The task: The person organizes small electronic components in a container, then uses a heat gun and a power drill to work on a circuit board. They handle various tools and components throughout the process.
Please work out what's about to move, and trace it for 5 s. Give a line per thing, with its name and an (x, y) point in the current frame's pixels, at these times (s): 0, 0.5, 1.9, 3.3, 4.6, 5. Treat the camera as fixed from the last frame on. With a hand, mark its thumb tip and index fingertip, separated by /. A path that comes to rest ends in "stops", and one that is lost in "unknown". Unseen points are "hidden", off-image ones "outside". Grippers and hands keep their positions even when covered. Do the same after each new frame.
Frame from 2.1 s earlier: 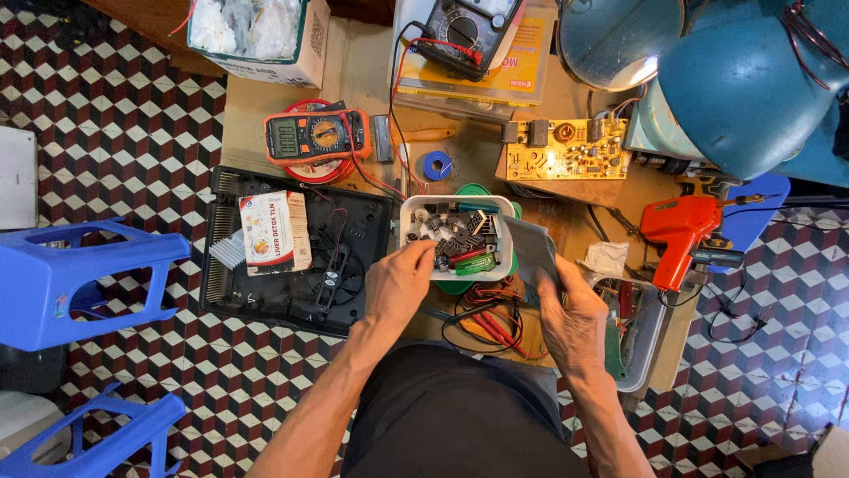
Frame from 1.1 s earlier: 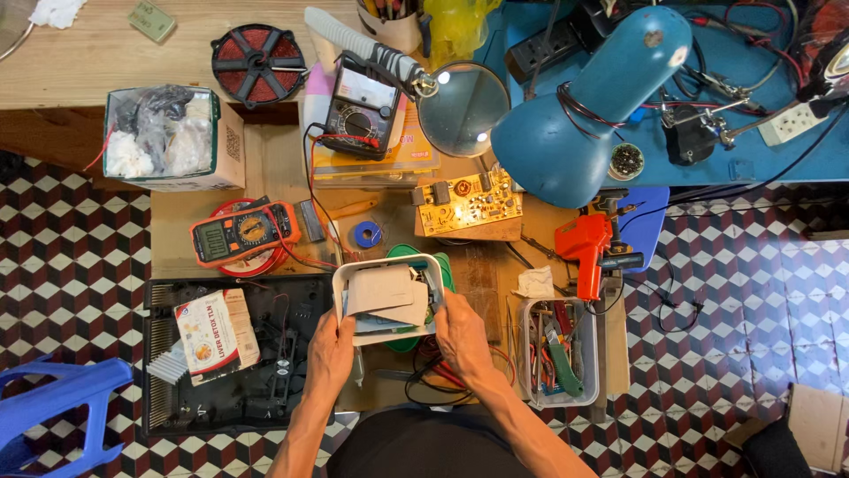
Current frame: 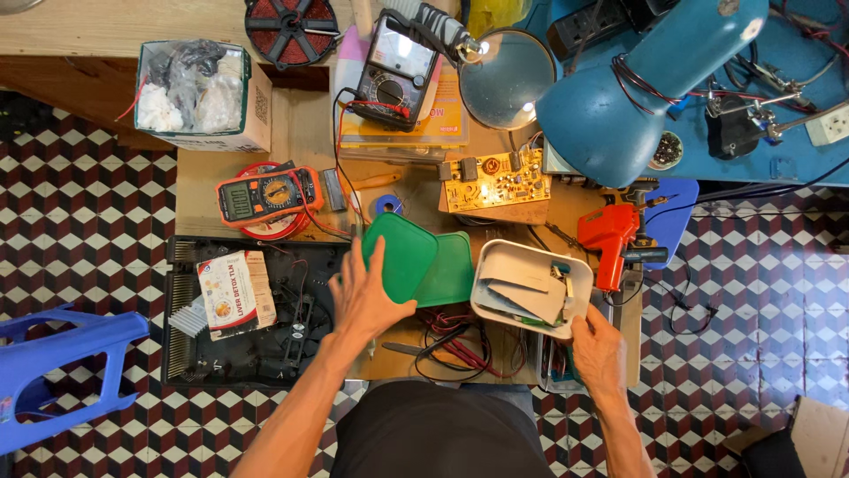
white plastic tub of dark components: (531, 288) (437, 259) hidden hidden hidden hidden
stack of grey and beige sheets: (524, 284) (432, 258) hidden hidden hidden hidden
green plastic lid: (401, 256) (364, 256) (428, 261) (485, 371) hidden hidden
left hand: (410, 309)/(376, 239) (319, 263)/(382, 249) (381, 280)/(377, 272) (499, 328)/(536, 322) (744, 309)/(734, 312) (796, 258)/(783, 255)
right hand: (578, 313)/(572, 299) (473, 266)/(471, 255) (479, 262)/(480, 254) (564, 430)/(579, 378) outside/(839, 302) outside

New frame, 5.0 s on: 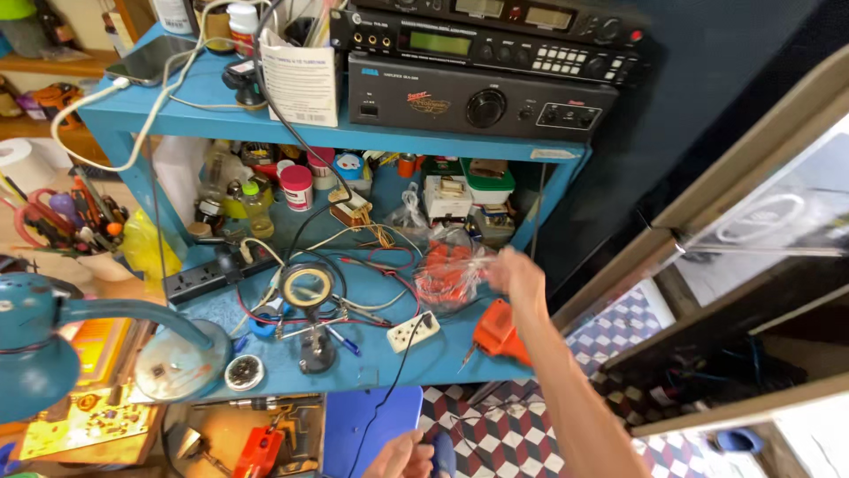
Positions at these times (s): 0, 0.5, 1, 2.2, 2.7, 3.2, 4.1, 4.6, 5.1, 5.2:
white plastic tub of mixed parts: (488, 191) (488, 191) (488, 191) (479, 210) (479, 194) (442, 276) outside outside outside outside
green plastic lid: (488, 175) (488, 175) (488, 175) (493, 199) (479, 221) (456, 259) outside outside outside outside
left hand: (402, 437)/(414, 434) (430, 362)/(441, 357) (436, 354)/(448, 349) (440, 361)/(452, 357) (449, 360)/(462, 357) (407, 341)/(422, 327) outside outside outside outside
right hand: (508, 255)/(497, 260) (497, 182)/(493, 188) (495, 179)/(494, 185) (515, 192)/(500, 201) (515, 175)/(501, 179) (487, 292)/(490, 302) outside outside outside outside

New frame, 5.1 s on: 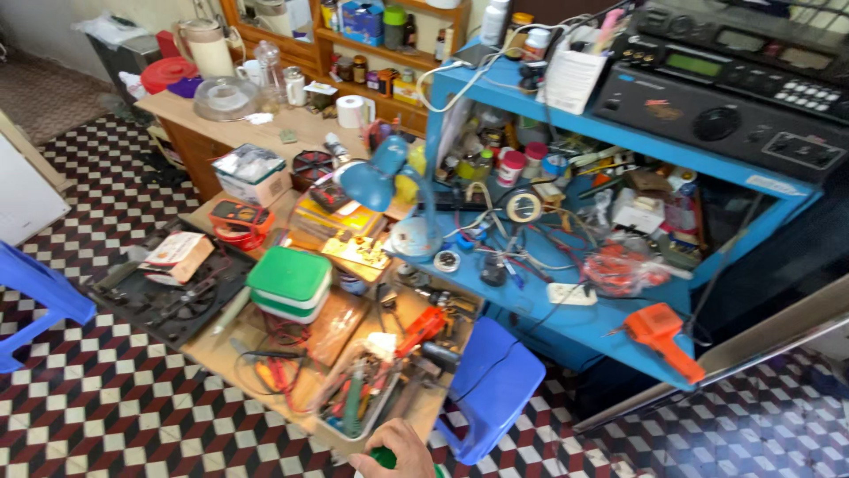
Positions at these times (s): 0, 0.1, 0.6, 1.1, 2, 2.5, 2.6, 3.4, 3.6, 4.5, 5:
white plastic tub of mixed parts: (366, 469) outside (220, 472) (273, 323) (310, 239) (316, 230) (314, 230) (314, 237) stops
green plastic lid: (385, 459) (337, 464) (174, 466) (190, 319) (295, 281) (319, 296) (333, 294) (386, 245) stops
bundle of copper wire: hidden hidden hidden (251, 306) (307, 215) (317, 207) (315, 206) (316, 209) (313, 207) (320, 219) (334, 228)
rounded beige and black plastic part: hidden hidden hidden hidden (288, 224) (296, 211) (294, 210) (294, 210) (284, 191) (278, 185) (308, 235)
left hand: (344, 415)/(381, 403) (306, 422)/(345, 411) (185, 440)/(225, 433) (230, 286)/(265, 290) (301, 180)/(317, 212) (288, 179)/(303, 189) (288, 185)/(299, 190) (288, 217)/(297, 204) (277, 188)/(285, 193) (274, 187)/(280, 187) (291, 212)/(299, 193)
right hand: (356, 462)/(373, 453) (303, 466)/(324, 458) (190, 384)/(209, 395) (223, 266)/(241, 286) (337, 237)/(337, 247) (348, 248)/(340, 264) (364, 249)/(361, 264) (329, 209)/(334, 205) (312, 209)/(317, 206) (323, 209)/(322, 212) (321, 220)/(320, 224)

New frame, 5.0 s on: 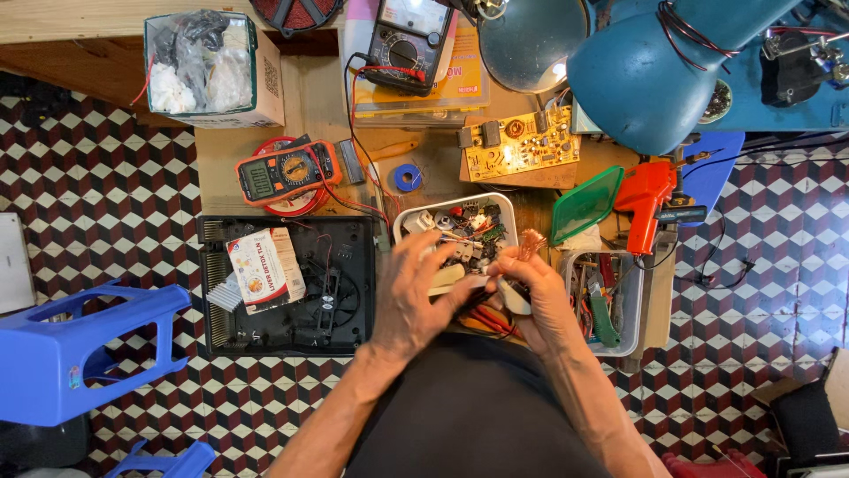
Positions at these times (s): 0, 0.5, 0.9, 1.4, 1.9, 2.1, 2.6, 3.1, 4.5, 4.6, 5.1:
bundle of copper wire: (528, 247) (544, 239) (542, 237) (531, 220) (517, 200) (517, 197) (510, 197) (491, 204) (540, 243) stops
rounded beige and black plastic part: (513, 296) (532, 287) (530, 285) (542, 270) (556, 252) (553, 253) (546, 256) (553, 251) (542, 279) stops
left hand: (469, 286)/(450, 244) (428, 236)/(414, 213) (425, 239)/(413, 214) (510, 219)/(508, 204) (493, 192)/(501, 193) (491, 191)/(498, 191) (479, 192)/(488, 194) (474, 196)/(482, 194) (441, 240)/(437, 223) (436, 255)/(430, 236) (438, 240)/(432, 225)
right hand: (510, 256)/(501, 255) (529, 250)/(517, 242) (527, 249)/(513, 241) (504, 240)/(502, 224) (554, 212)/(542, 197) (552, 212)/(538, 207) (540, 214)/(528, 226) (556, 209)/(539, 216) (545, 235)/(526, 245) stops

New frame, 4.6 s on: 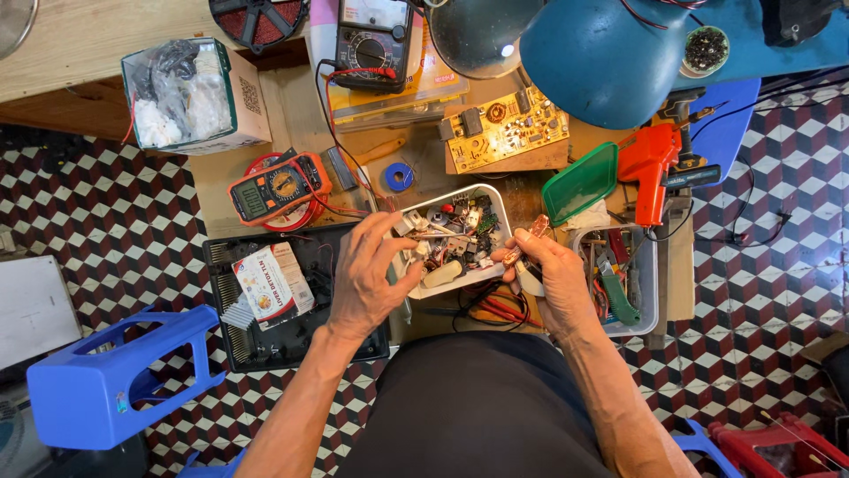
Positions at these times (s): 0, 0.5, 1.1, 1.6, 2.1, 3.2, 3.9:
bundle of copper wire: (525, 240) (530, 240) (528, 242) (530, 240) (500, 234) (519, 227) (516, 231)
rounded beige and black plastic part: (529, 278) (530, 280) (530, 280) (531, 280) hidden (505, 278) (506, 278)
small thin component with wire leads: hidden hidden (444, 236) (431, 238) (446, 244) (471, 227) (454, 222)
left hand: (418, 266)/(410, 247) (420, 249)/(413, 236) (436, 244)/(429, 234) (416, 248)/(404, 237) (430, 249)/(419, 240) (453, 225)/(460, 219) (428, 213)/(438, 237)
right hand: (527, 233)/(511, 244) (527, 235)/(511, 246) (526, 236)/(510, 247) (528, 235)/(512, 246) (474, 251)/(475, 239) (490, 234)/(484, 235) (491, 236)/(486, 245)

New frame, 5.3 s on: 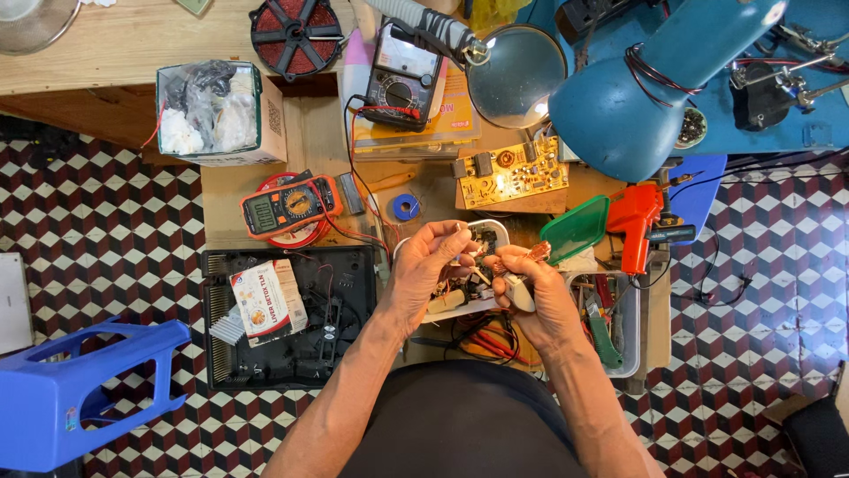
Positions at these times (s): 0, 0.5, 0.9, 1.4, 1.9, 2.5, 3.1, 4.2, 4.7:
bundle of copper wire: (536, 252) (531, 255) (527, 253) (520, 249) (556, 242) (639, 208) (643, 212) (444, 272) (487, 235)
rounded beige and black plastic part: (520, 293) (510, 295) (502, 291) (493, 285) (524, 273) (560, 257) (597, 241) hidden hidden
small thin component with wire leads: (470, 242) (478, 247) (478, 248) (474, 242) (485, 235) (546, 186) (474, 184) (373, 280) (386, 283)
left hand: (461, 236)/(465, 230) (472, 242)/(474, 242) (471, 242)/(474, 244) (466, 243)/(471, 249) (466, 239)/(469, 249) (529, 189)/(528, 199) (489, 179)/(488, 189) (349, 256)/(375, 251) (374, 260)/(392, 259)
right hand: (514, 256)/(503, 250) (506, 254)/(492, 249) (496, 253)/(488, 249) (488, 244)/(479, 240) (521, 234)/(515, 230) (599, 190)/(594, 187) (604, 196)/(596, 192) (458, 277)/(466, 265) (485, 258)/(491, 257)

